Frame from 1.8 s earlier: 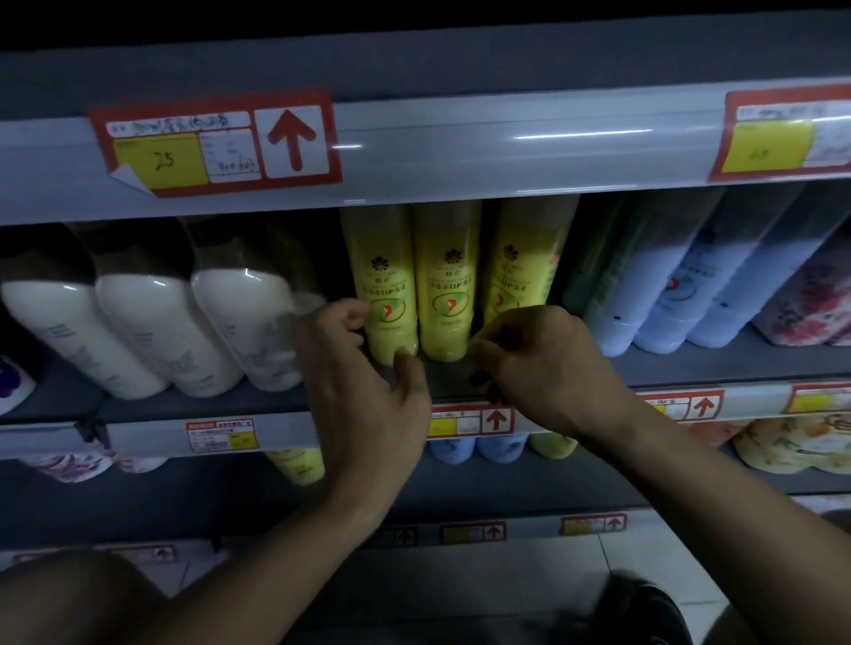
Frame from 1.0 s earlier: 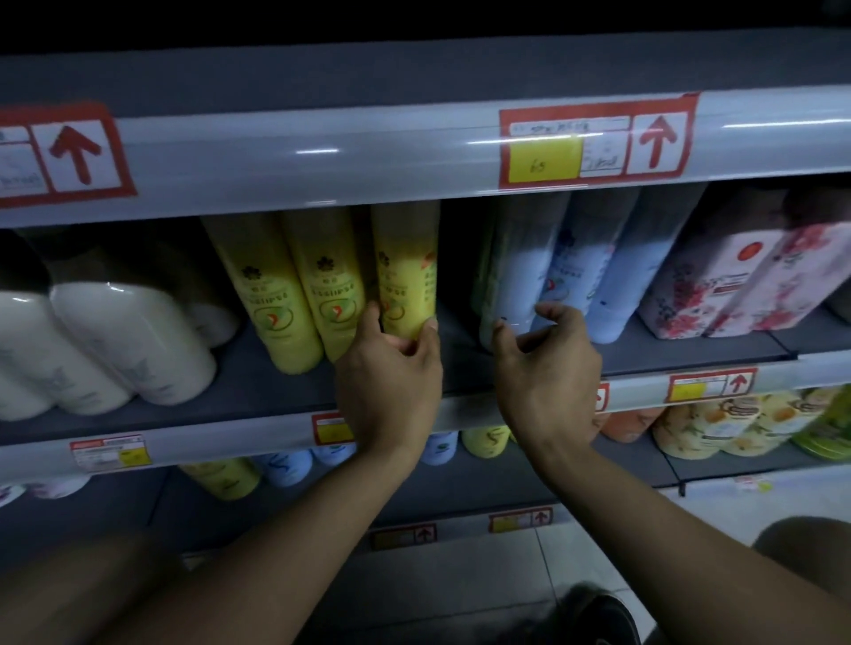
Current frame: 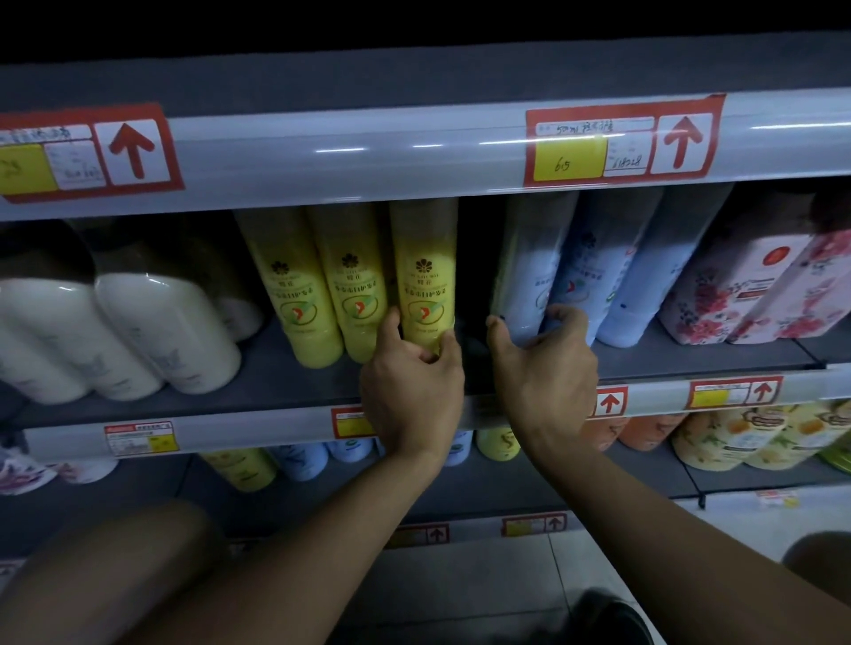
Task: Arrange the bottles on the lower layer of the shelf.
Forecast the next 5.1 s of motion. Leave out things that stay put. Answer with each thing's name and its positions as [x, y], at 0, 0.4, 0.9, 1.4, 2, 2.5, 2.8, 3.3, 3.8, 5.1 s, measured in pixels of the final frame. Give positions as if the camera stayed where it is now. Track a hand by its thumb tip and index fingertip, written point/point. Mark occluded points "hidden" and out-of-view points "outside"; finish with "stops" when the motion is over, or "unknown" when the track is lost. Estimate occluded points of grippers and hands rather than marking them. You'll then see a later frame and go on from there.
blue spray bottle: [531, 270] [524, 272] [526, 272] [528, 272] [531, 272] [534, 275] [530, 270] [545, 266] [584, 251] [637, 296]
blue spray bottle: [596, 263] [596, 263] [596, 263] [596, 263] [596, 263] [596, 263] [596, 263] [595, 267] [625, 264] [623, 266]
left hand: [450, 323]/[407, 301] [447, 325]/[415, 331] [451, 316]/[434, 357] [442, 315]/[433, 356] [495, 325]/[476, 363] [534, 355]/[481, 297] [530, 327]/[479, 274] [542, 322]/[512, 290] [595, 316]/[581, 286] [596, 226]/[583, 252]
right hand: [497, 313]/[542, 313] [495, 317]/[539, 311] [491, 310]/[531, 312] [495, 314]/[539, 314] [512, 326]/[556, 321] [612, 323]/[700, 294] [590, 323]/[659, 270] [614, 318]/[648, 279] [623, 322]/[662, 284] [622, 322]/[655, 287]

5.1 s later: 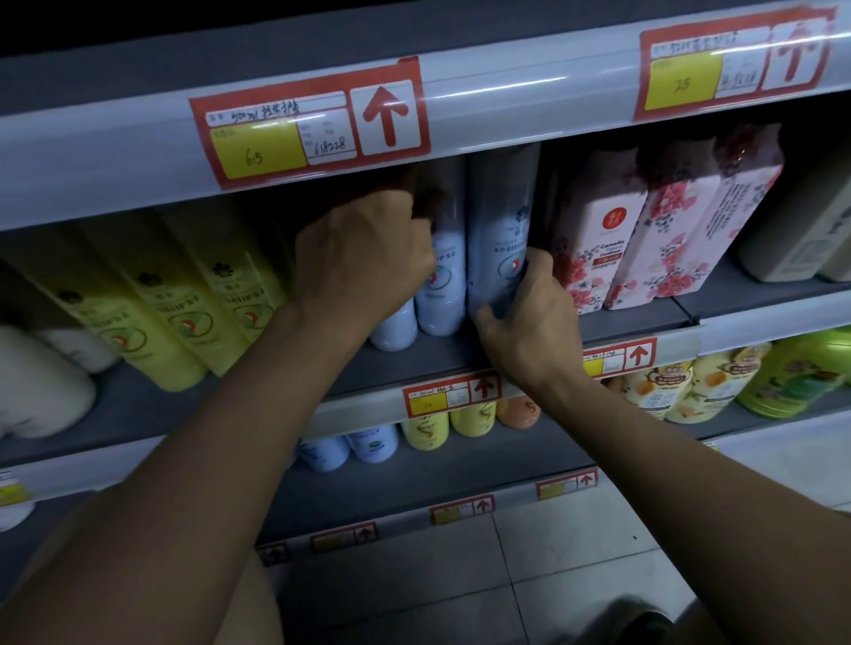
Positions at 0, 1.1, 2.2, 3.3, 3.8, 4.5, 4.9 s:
blue spray bottle: [500, 235] [497, 236] [520, 224] stops
pink floral bottle: [661, 223] [661, 223] [661, 223] [664, 236] [679, 243] [666, 238] [670, 239]
pink floral bottle: [718, 213] [718, 213] [718, 213] [706, 223] [698, 225] [718, 215] [723, 219]
left hand: [412, 210]/[385, 242] [421, 234]/[422, 208] [593, 333]/[595, 318] [711, 159]/[682, 201] [750, 147]/[712, 189] [742, 137]/[698, 190] [728, 144]/[694, 193]
right hand: [481, 305]/[513, 264] [495, 299]/[520, 262] [710, 255]/[692, 258] [743, 154]/[754, 157] [756, 157]/[751, 158] [804, 147]/[780, 172] [811, 150]/[779, 153]

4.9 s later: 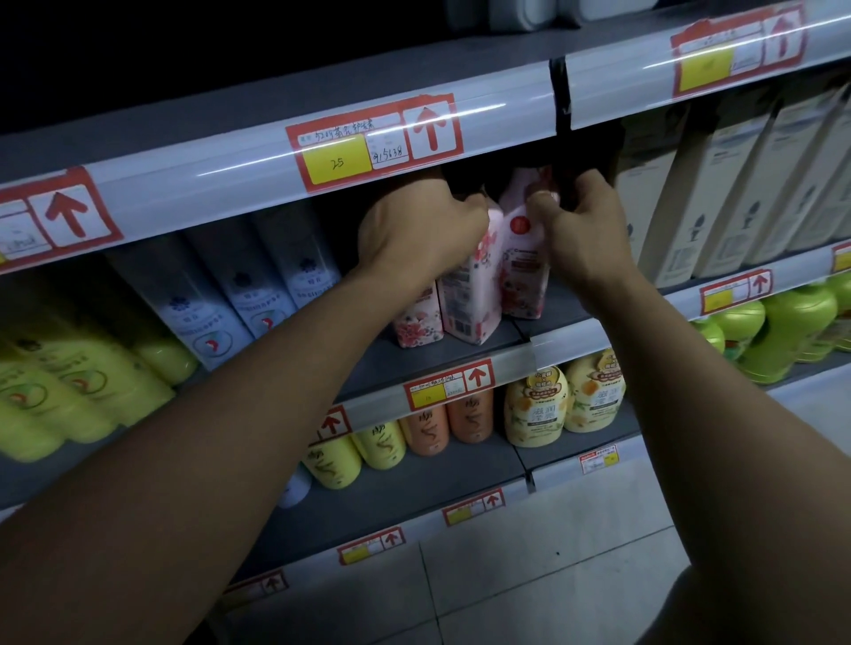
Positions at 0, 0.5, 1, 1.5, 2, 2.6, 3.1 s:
pink floral bottle: [418, 314] [418, 314] [418, 314] [418, 314] [390, 270] stops
pink floral bottle: [472, 270] [478, 272] [472, 276] [466, 272] [465, 265] [459, 260] [460, 257]
left hand: [472, 189]/[446, 234] [505, 185]/[458, 238] [502, 192]/[463, 232] [469, 203]/[446, 247] [483, 309]/[358, 256] [459, 289]/[378, 277] [460, 284]/[381, 277]
right hand: [537, 189]/[542, 189] [531, 188]/[535, 193] [533, 189]/[526, 196] [529, 195]/[523, 202] [511, 246]/[530, 211] [473, 283]/[516, 229] [481, 274]/[512, 229]

